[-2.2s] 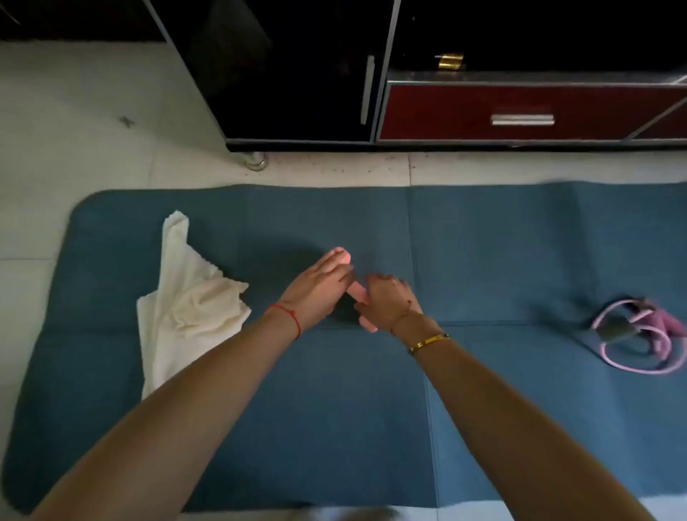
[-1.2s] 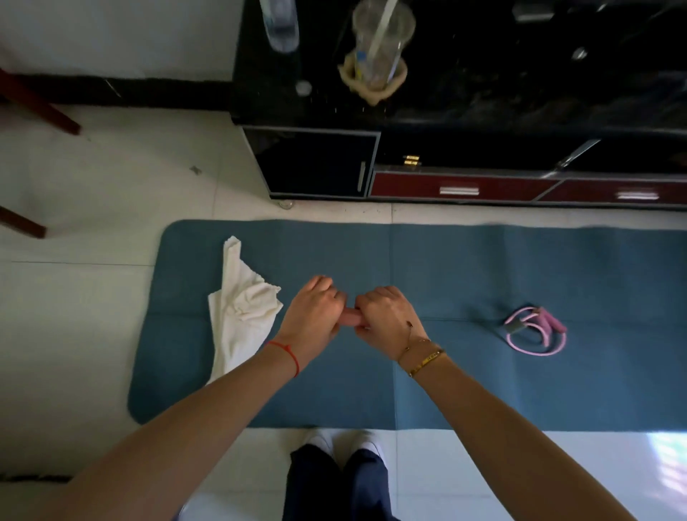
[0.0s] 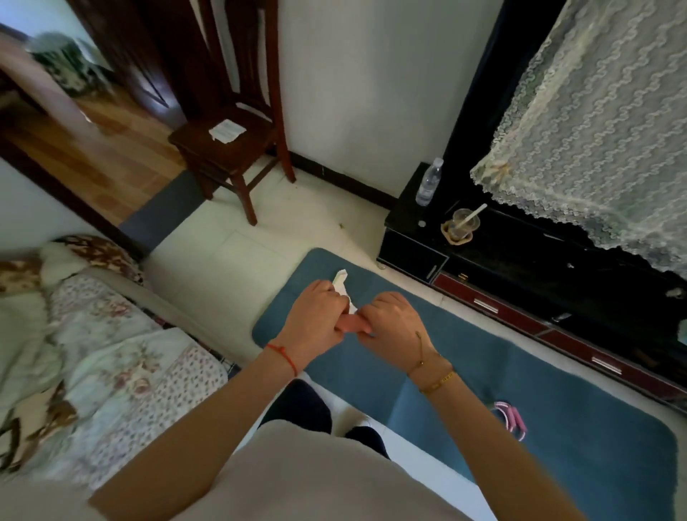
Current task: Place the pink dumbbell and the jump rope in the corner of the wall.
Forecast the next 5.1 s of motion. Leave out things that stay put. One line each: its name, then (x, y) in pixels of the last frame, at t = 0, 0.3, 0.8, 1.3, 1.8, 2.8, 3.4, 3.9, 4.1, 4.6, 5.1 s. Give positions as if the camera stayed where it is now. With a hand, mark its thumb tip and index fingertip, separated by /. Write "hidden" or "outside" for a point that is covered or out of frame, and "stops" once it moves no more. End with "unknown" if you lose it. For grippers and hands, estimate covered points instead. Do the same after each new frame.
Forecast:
pink dumbbell: (353, 323) (293, 280) (196, 179) (206, 119) (286, 81) (365, 160) (370, 215) (370, 218) stops
left hand: (340, 320)/(340, 313) (277, 283)/(274, 282) (181, 171)/(180, 168) (196, 106)/(196, 105) (278, 71)/(280, 73) (362, 153)/(365, 153) (369, 208)/(371, 210) (368, 209)/(375, 213) (366, 197)/(377, 196) (362, 136)/(376, 130) (349, 75)/(364, 66)
right hand: (368, 331)/(372, 336) (308, 284)/(314, 287) (197, 178)/(202, 180) (203, 115)/(209, 119) (288, 77)/(289, 81) (366, 155)/(366, 158) (370, 212)/(371, 215) (368, 215)/(373, 219) (367, 208)/(377, 210) (374, 152)/(389, 152) (367, 96)/(385, 95)

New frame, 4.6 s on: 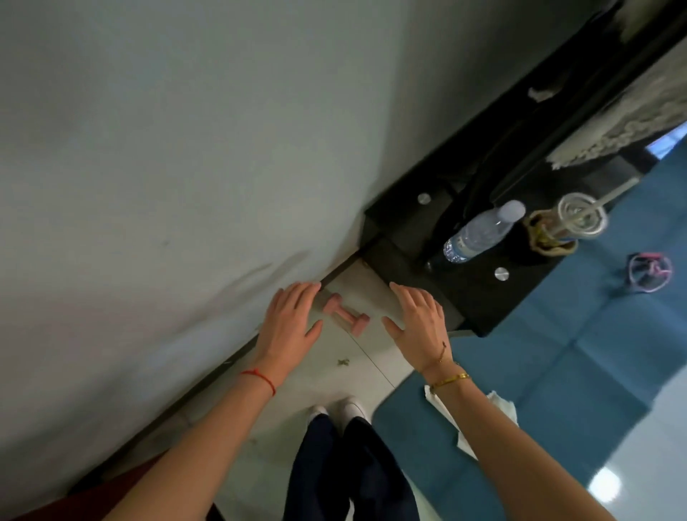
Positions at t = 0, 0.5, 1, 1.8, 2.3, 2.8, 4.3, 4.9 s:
left hand: (319, 322)/(317, 284) (282, 395)/(266, 315) outside unknown
right hand: (385, 317)/(394, 284) (445, 370)/(463, 304) outside unknown

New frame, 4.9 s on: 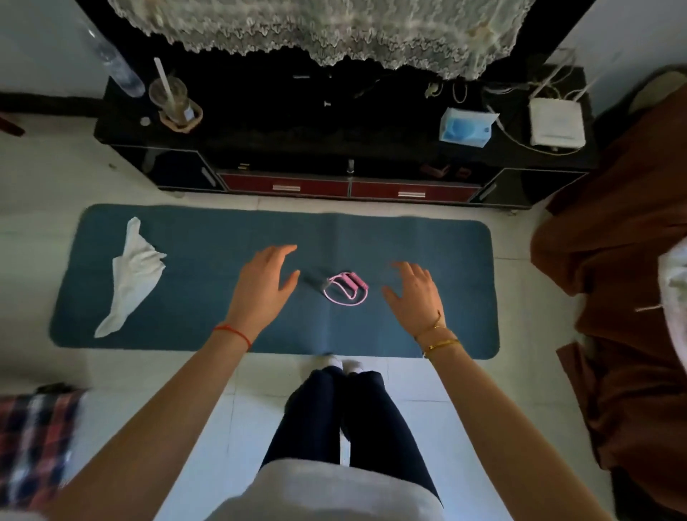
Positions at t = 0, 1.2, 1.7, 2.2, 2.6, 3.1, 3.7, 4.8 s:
pink jump rope: (346, 288) (341, 289) (349, 279) (346, 267) (335, 275) (197, 356) outside outside
left hand: (296, 274)/(292, 249) (328, 288)/(324, 285) (325, 279)/(322, 272) (302, 267)/(304, 257) (273, 286)/(278, 270) (101, 399)/(129, 390) outside outside
right hand: (383, 285)/(395, 267) (352, 290)/(359, 280) (360, 280)/(368, 271) (369, 269)/(383, 253) (363, 275)/(381, 252) (236, 341)/(246, 294) outside outside

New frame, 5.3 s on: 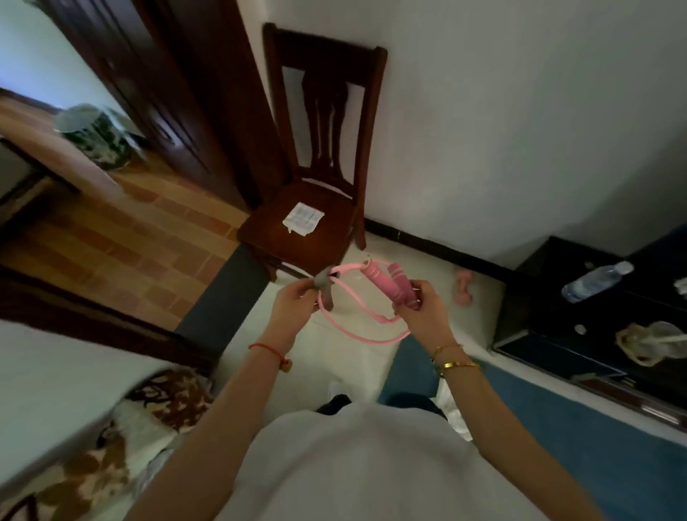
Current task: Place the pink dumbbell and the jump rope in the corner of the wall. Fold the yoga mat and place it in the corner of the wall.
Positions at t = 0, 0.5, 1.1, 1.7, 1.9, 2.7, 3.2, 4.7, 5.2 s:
pink jump rope: (369, 297) (413, 243) (482, 249) (455, 311) (450, 316) stops
left hand: (316, 292)/(328, 288) (380, 219)/(386, 218) (463, 228)/(463, 227) (445, 294)/(444, 293) (440, 300)/(440, 299) (464, 259)/(471, 253) (483, 216)/(498, 210) outside outside
right hand: (394, 306)/(403, 286) (432, 254)/(445, 244) (497, 256)/(506, 257) (465, 320)/(472, 320) (458, 326)/(465, 325) (490, 295)/(506, 296) (516, 276)/(541, 273) outside outside

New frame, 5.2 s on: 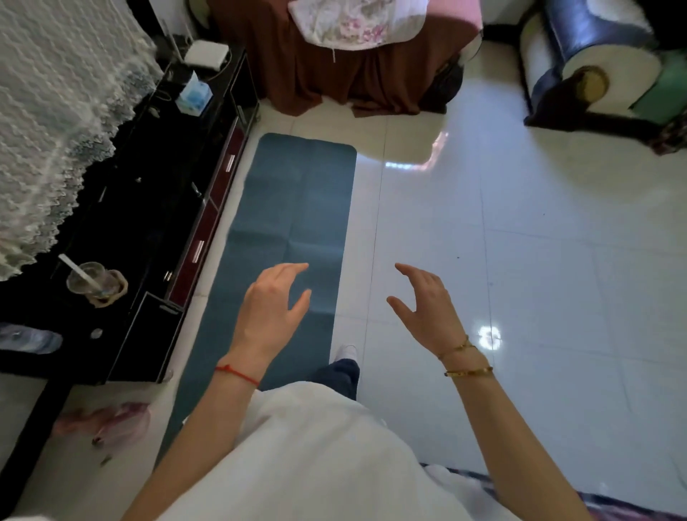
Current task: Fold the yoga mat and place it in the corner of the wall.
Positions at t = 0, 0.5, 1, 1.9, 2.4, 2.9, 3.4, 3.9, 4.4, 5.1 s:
white cloth: (226, 411) (226, 411) (226, 411) (226, 411) (226, 411) (262, 417) (334, 431) (337, 416) stops
blue and green yoga mat: (281, 252) (281, 252) (281, 252) (281, 252) (281, 252) (281, 252) (281, 252) (281, 252) (281, 252) (295, 294)
left hand: (305, 292)/(303, 266) (281, 218)/(271, 197) (278, 285)/(255, 280) (266, 405)/(245, 419) (275, 413)/(252, 429) (277, 413)/(267, 424) (336, 426)/(336, 438) (315, 385)/(304, 390) (320, 336)/(307, 333) (298, 325)/(295, 325)
right hand: (390, 298)/(399, 265) (350, 198)/(346, 173) (306, 221)/(285, 207) (241, 379)/(221, 382) (248, 392)/(227, 399) (263, 409)/(255, 414) (331, 425)/(321, 436) (307, 372)/(295, 377) (324, 326)/(307, 325) (295, 304)/(297, 303)

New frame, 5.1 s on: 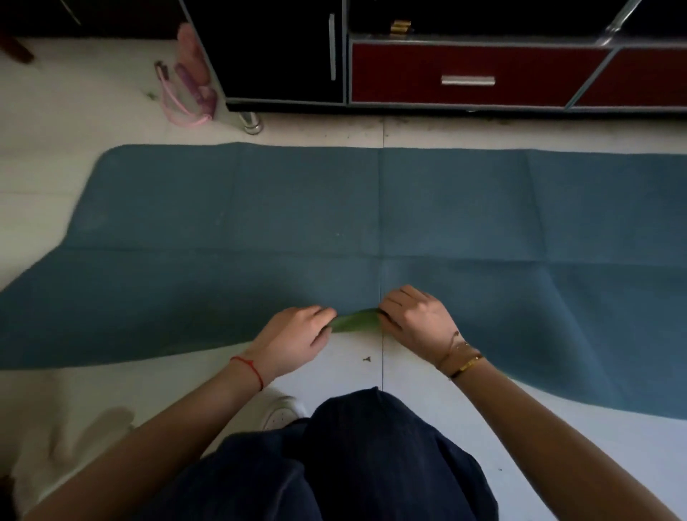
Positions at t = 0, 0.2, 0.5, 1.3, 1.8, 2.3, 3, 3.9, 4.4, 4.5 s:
blue and green yoga mat: (381, 258) (387, 238) (383, 206) (369, 204) (363, 196) (321, 196) (315, 185) (376, 193) (381, 201) (379, 202)
left hand: (328, 325)/(329, 320) (332, 265)/(331, 262) (326, 182)/(326, 169) (307, 216)/(302, 185) (250, 233)/(233, 208) (183, 228)/(161, 239) (181, 208)/(159, 185) (247, 247)/(257, 224) (248, 222)/(232, 211) (250, 220)/(226, 222)
right hand: (383, 309)/(387, 314) (395, 255)/(401, 258) (388, 174)/(394, 175) (352, 210)/(350, 181) (305, 220)/(297, 195) (226, 235)/(220, 213) (223, 194)/(228, 181) (366, 150)/(364, 172) (363, 214)/(387, 191) (362, 221)/(384, 189)

